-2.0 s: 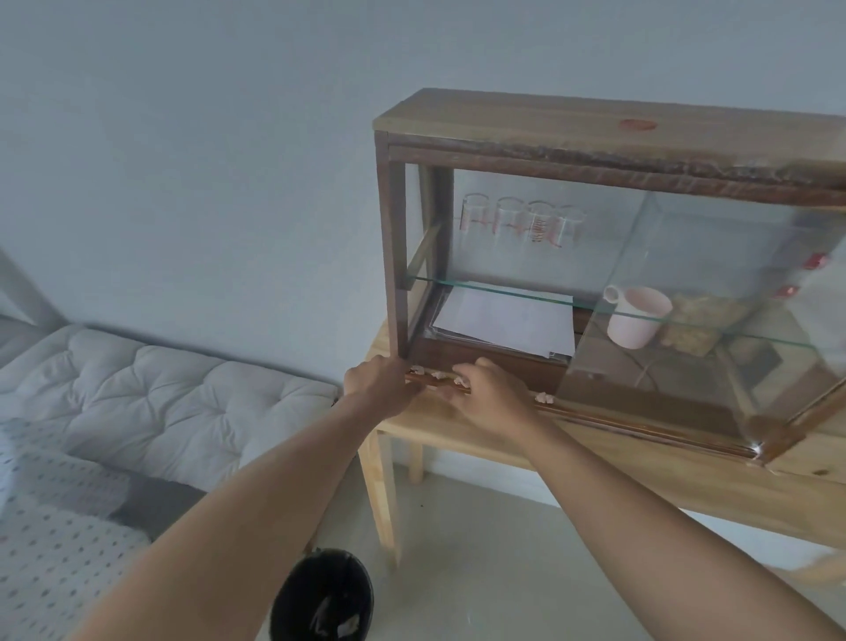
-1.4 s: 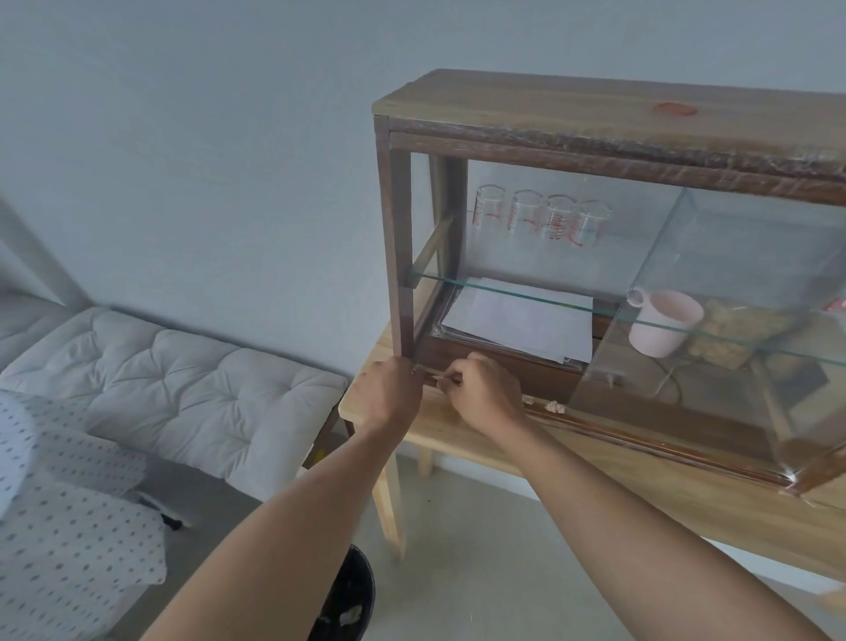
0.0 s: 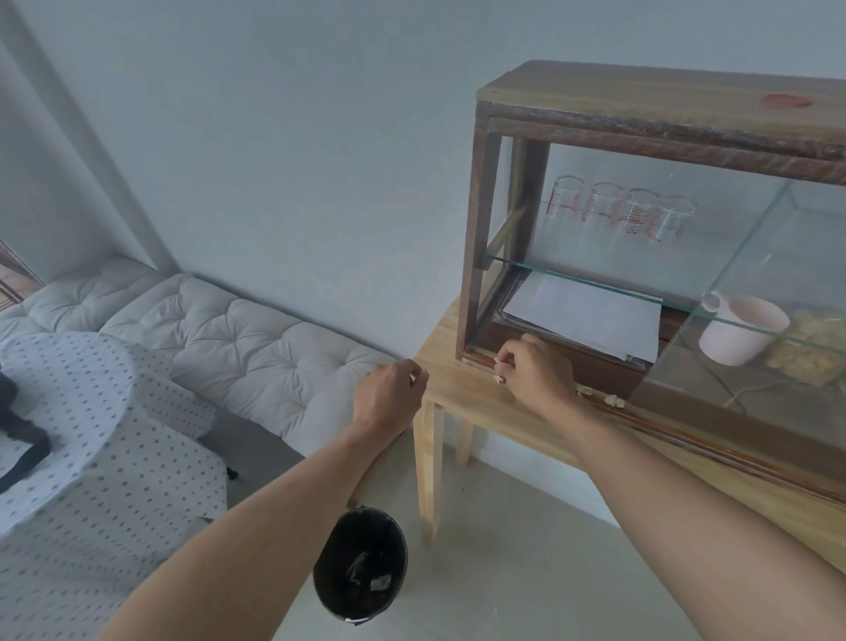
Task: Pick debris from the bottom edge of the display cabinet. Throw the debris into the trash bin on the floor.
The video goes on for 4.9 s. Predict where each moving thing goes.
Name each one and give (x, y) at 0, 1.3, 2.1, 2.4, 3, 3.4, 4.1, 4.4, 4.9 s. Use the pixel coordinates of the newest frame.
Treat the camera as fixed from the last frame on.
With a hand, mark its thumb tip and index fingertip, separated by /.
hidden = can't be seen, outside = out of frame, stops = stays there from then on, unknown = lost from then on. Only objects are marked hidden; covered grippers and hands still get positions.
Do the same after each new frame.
small pale debris scrap: (414, 378) (422, 394) (379, 417) (338, 438) (294, 511) (306, 519) hidden hidden hidden
small pale debris scrap: (501, 377) (493, 377) (445, 402) (397, 427) (353, 503) (349, 515) hidden hidden hidden
left hand: (420, 366)/(416, 373) (432, 383)/(430, 393) (392, 405)/(392, 418) (353, 427)/(354, 440) (303, 502)/(307, 513) (308, 520)/(312, 521) (315, 520)/(318, 511) (322, 471)/(320, 465) (396, 392)/(391, 373)
right hand: (497, 364)/(500, 364) (493, 376)/(487, 372) (447, 397)/(451, 401) (396, 425)/(402, 428) (350, 500)/(357, 505) (349, 510)/(354, 513) (368, 501)/(374, 492) (377, 464)/(387, 451) (443, 399)/(454, 389)

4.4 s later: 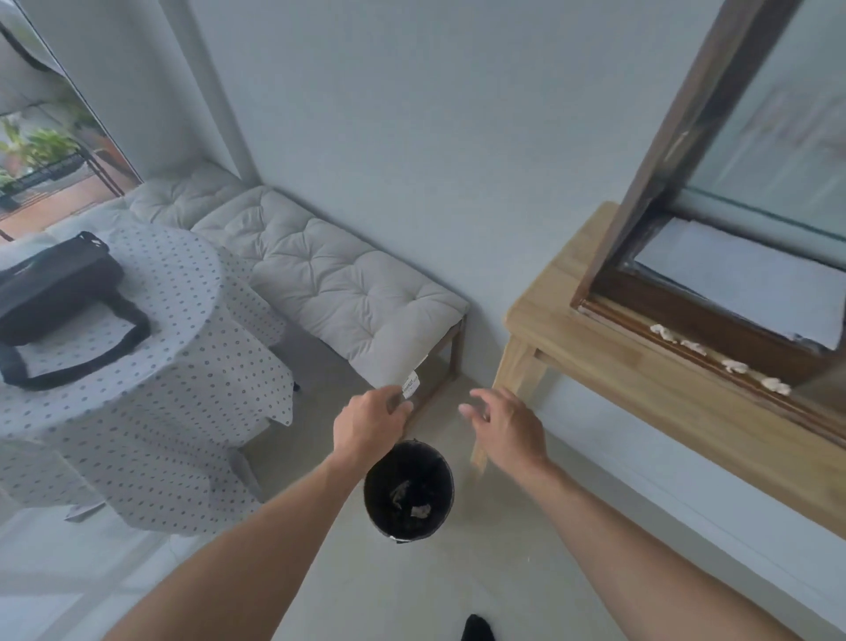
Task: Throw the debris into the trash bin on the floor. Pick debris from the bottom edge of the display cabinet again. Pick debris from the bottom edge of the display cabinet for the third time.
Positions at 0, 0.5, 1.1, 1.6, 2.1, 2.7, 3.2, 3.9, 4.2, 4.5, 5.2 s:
small pale debris scrap: (662, 332) (662, 332) (662, 332) (662, 332) (668, 324) (529, 339) (421, 384) (386, 433) hidden hidden hidden
small pale debris scrap: (693, 346) (693, 346) (693, 346) (693, 346) (689, 346) (585, 362) (466, 394) (414, 432) (410, 467) hidden hidden
left hand: (407, 398)/(403, 391) (511, 328)/(503, 307) (655, 328)/(649, 306) (666, 332)/(673, 318) (659, 324)/(657, 324) (529, 336)/(523, 339) (414, 386)/(415, 388) (378, 431)/(379, 432) (375, 435)/(375, 433) (386, 419)/(384, 412) (501, 336)/(497, 324)
right hand: (465, 402)/(474, 391) (568, 345)/(577, 337) (702, 355)/(706, 343) (706, 353)/(705, 346) (709, 355)/(706, 357) (596, 365)/(598, 373) (476, 394)/(480, 398) (423, 427)/(424, 429) (431, 429)/(433, 426) (446, 417)/(452, 407) (576, 361)/(584, 350)

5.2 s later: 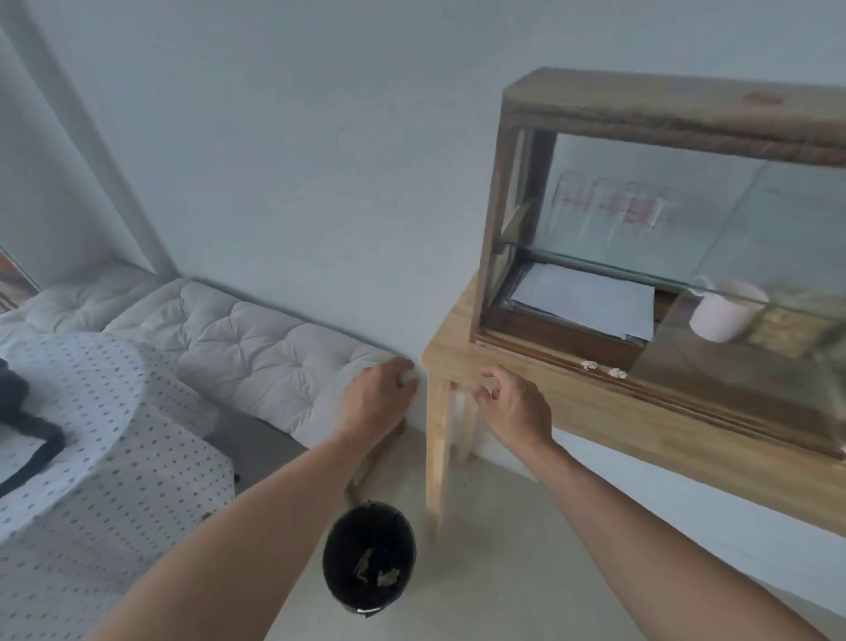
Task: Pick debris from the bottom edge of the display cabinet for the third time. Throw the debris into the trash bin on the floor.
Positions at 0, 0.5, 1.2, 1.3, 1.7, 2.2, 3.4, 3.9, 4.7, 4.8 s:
small pale debris scrap: (590, 365) (590, 365) (590, 365) (590, 365) (587, 359) (491, 359) (330, 482) hidden hidden hidden
small pale debris scrap: hidden hidden hidden (616, 377) (613, 372) (542, 367) (366, 472) hidden hidden hidden
left hand: (416, 375)/(412, 366) (521, 352)/(518, 339) (592, 364)/(594, 353) (592, 364)/(596, 360) (588, 360)/(582, 360) (501, 359)/(497, 363) (333, 482)/(335, 480) (326, 478)/(325, 471) (456, 385)/(450, 376) (467, 385)/(462, 375)
right hand: (475, 383)/(482, 374) (574, 366)/(580, 356) (620, 374)/(618, 371) (621, 373)/(620, 378) (617, 370)/(619, 373) (538, 368)/(540, 373) (367, 467)/(371, 470) (380, 462)/(384, 455) (564, 390)/(565, 388) (591, 388)/(594, 386)

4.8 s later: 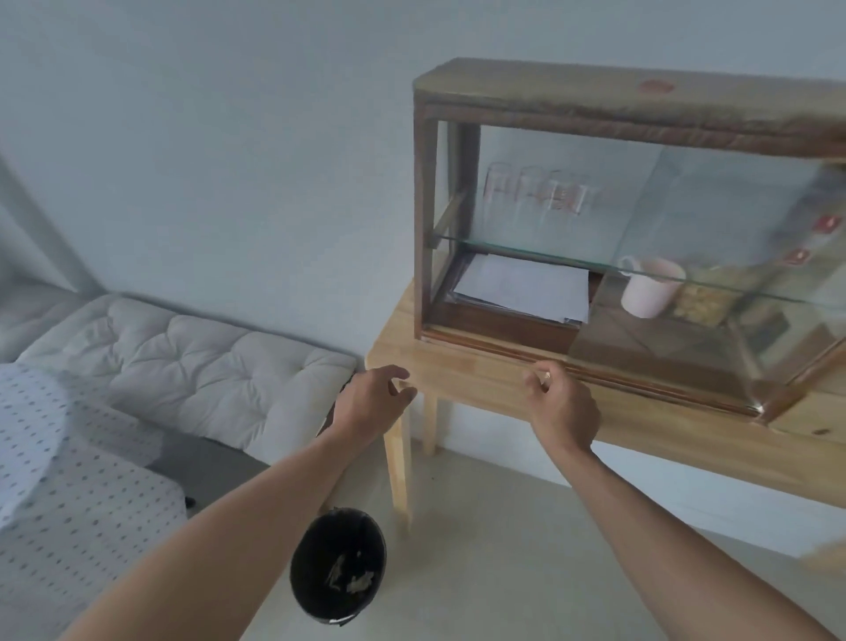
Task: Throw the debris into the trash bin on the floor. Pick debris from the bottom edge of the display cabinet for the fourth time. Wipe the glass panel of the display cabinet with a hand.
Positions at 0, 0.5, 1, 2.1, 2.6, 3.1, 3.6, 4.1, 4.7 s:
sliding glass cabinet panel: (710, 280) (710, 280) (710, 280) (710, 280) (710, 280) (710, 280) (710, 280) (739, 283) (690, 279)
left hand: (412, 383)/(407, 373) (419, 393)/(413, 381) (348, 411)/(343, 400) (255, 466)/(244, 458) (329, 362)/(322, 351) (408, 332)/(398, 309) (426, 329)/(403, 291) (441, 317)/(402, 248) (449, 324)/(413, 244)
right hand: (531, 374)/(534, 372) (555, 380)/(550, 385) (434, 393)/(436, 400) (327, 451)/(333, 445) (399, 366)/(406, 361) (522, 350)/(531, 342) (592, 354)/(602, 341) (653, 331)/(714, 254) (626, 320)/(675, 246)

